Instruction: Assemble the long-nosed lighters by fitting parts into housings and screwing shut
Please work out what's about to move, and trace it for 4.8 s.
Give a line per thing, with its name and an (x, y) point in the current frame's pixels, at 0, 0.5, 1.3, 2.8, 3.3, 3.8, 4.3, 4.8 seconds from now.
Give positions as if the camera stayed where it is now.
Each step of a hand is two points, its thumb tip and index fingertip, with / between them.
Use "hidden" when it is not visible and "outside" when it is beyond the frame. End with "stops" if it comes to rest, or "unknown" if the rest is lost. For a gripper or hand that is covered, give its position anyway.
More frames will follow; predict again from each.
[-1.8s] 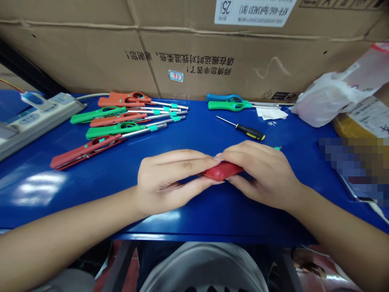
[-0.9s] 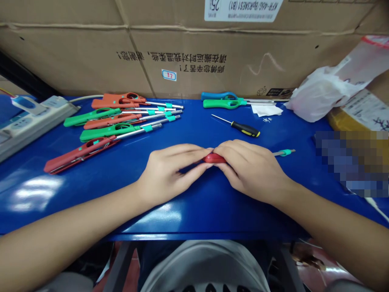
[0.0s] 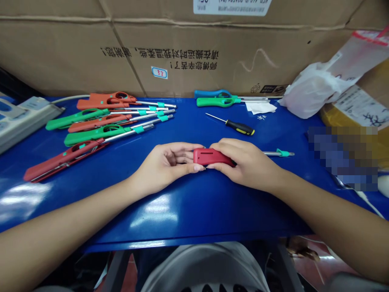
red long-nosed lighter: (219, 157) (221, 154) (219, 152) (212, 164) (214, 166) (220, 165) stops
black and yellow screwdriver: (235, 126) (235, 126) (235, 126) (235, 126) (235, 126) (235, 126) (239, 123) (320, 67)
left hand: (205, 170)/(205, 149) (201, 167)/(202, 148) (198, 162)/(195, 143) (203, 171)/(204, 162) (206, 176)/(209, 160) (203, 175)/(205, 158) (199, 173)/(202, 163) (197, 173)/(201, 163)
right hand: (210, 167)/(208, 156) (224, 165)/(215, 146) (242, 157)/(238, 160) (211, 162)/(209, 163) (214, 160)/(214, 164) (226, 141)/(228, 140) (237, 128)/(241, 125) (325, 60)/(332, 72)

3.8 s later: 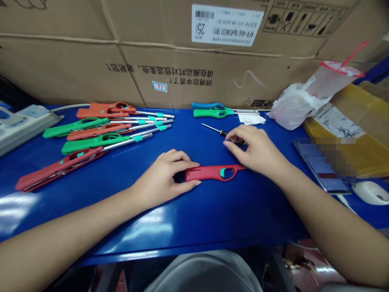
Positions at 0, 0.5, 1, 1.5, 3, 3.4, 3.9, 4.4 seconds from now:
black and yellow screwdriver: (226, 135) (233, 132) (300, 88) (297, 98) (228, 138) stops
tiny silver screw: hidden hidden hidden hidden (193, 167) (190, 160) (187, 148) (185, 146)
left hand: (200, 181)/(202, 165) (196, 180)/(199, 169) (194, 180)/(198, 170) (196, 179)/(197, 170) (193, 168)/(202, 163) (189, 162)/(195, 160) (187, 148)/(186, 147) (185, 146)/(186, 146)
right hand: (221, 149)/(224, 147) (231, 137)/(235, 134) (302, 83)/(309, 92) (279, 101)/(288, 103) (232, 127)/(230, 132) (233, 125)/(233, 130) (239, 129)/(241, 133) (240, 130)/(239, 134)

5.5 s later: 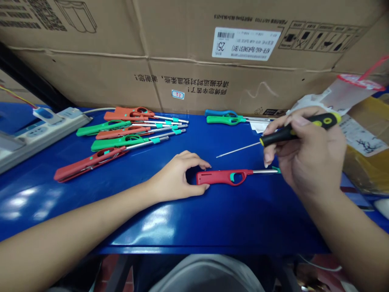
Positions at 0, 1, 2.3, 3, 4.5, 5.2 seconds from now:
black and yellow screwdriver: (280, 136) (235, 151) (223, 156) (219, 155) (218, 159) (217, 160)
tiny silver screw: (218, 157) (205, 182) (202, 186) (202, 186) hidden hidden
left hand: (206, 185)/(212, 168) (216, 193)/(218, 177) (218, 192)/(217, 178) (217, 192)/(218, 178) (217, 191)/(217, 179) (215, 190)/(216, 180)
right hand: (287, 113)/(293, 122) (227, 134)/(233, 142) (222, 166)/(211, 122) (221, 159)/(205, 124) (211, 169)/(203, 141) (210, 167)/(203, 145)

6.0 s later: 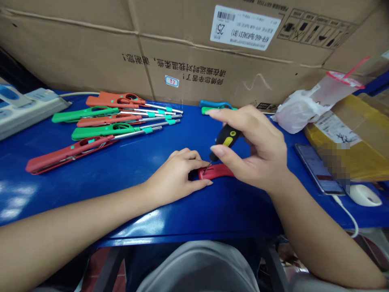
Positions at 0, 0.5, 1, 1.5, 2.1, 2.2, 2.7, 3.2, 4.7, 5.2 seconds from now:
red long-nosed lighter: (222, 171) (224, 170) (217, 172) (211, 174) (216, 173) (216, 173) (216, 173) (213, 173) (210, 172) (225, 164)
right hand: (217, 148)/(207, 119) (229, 149)/(209, 129) (216, 156)/(200, 132) (215, 164)/(205, 140) (218, 156)/(213, 139) (218, 160)/(205, 134) (221, 158)/(204, 140) (214, 160)/(204, 136) (211, 162)/(203, 143) (207, 171)/(204, 151)

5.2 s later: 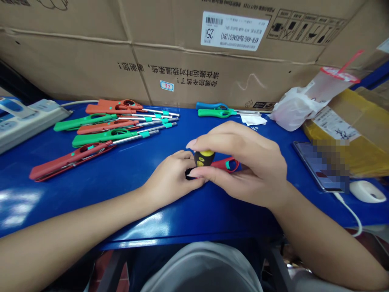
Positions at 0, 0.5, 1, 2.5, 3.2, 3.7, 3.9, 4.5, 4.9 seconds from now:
red long-nosed lighter: (221, 165) (222, 165) (222, 162) (200, 153) (199, 152) (200, 155) (199, 156) (202, 148) (206, 139)
left hand: (205, 177)/(205, 171) (206, 177)/(207, 172) (204, 177)/(204, 173) (193, 159)/(194, 153) (197, 154)/(191, 163) (199, 156)/(188, 173) (198, 155)/(183, 177) (201, 148)/(202, 158) (201, 166)/(203, 134)
right hand: (195, 173)/(190, 154) (197, 168)/(193, 145) (199, 163)/(189, 144) (251, 139)/(246, 140) (239, 152)/(238, 149) (226, 155)/(223, 155) (224, 157)/(221, 159) (230, 141)/(226, 138) (202, 153)/(198, 151)

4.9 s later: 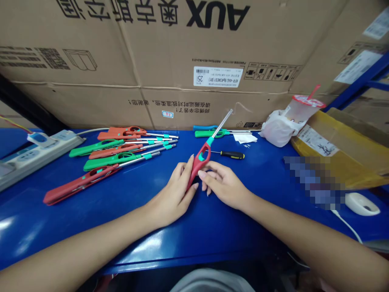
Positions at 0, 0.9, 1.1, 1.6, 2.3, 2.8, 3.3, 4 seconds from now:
red long-nosed lighter: (201, 160) (296, 120) outside hidden hidden hidden hidden hidden
red long-nosed lighter with loose housing: (89, 182) (89, 182) (116, 165) (137, 169) (170, 177) (202, 196) (201, 192) (202, 180)
red lighter housing half: hidden hidden hidden hidden (172, 171) (200, 180) (196, 177) (193, 166)
left hand: (198, 185)/(199, 155) (132, 165)/(139, 156) (117, 173)/(123, 163) unknown
right hand: (198, 173)/(195, 171) (292, 130)/(291, 133) (365, 121)/(387, 131) (349, 118)/(346, 120) (216, 175)/(217, 175) (220, 196)/(221, 186) (218, 193)/(216, 185) (216, 179)/(214, 180)

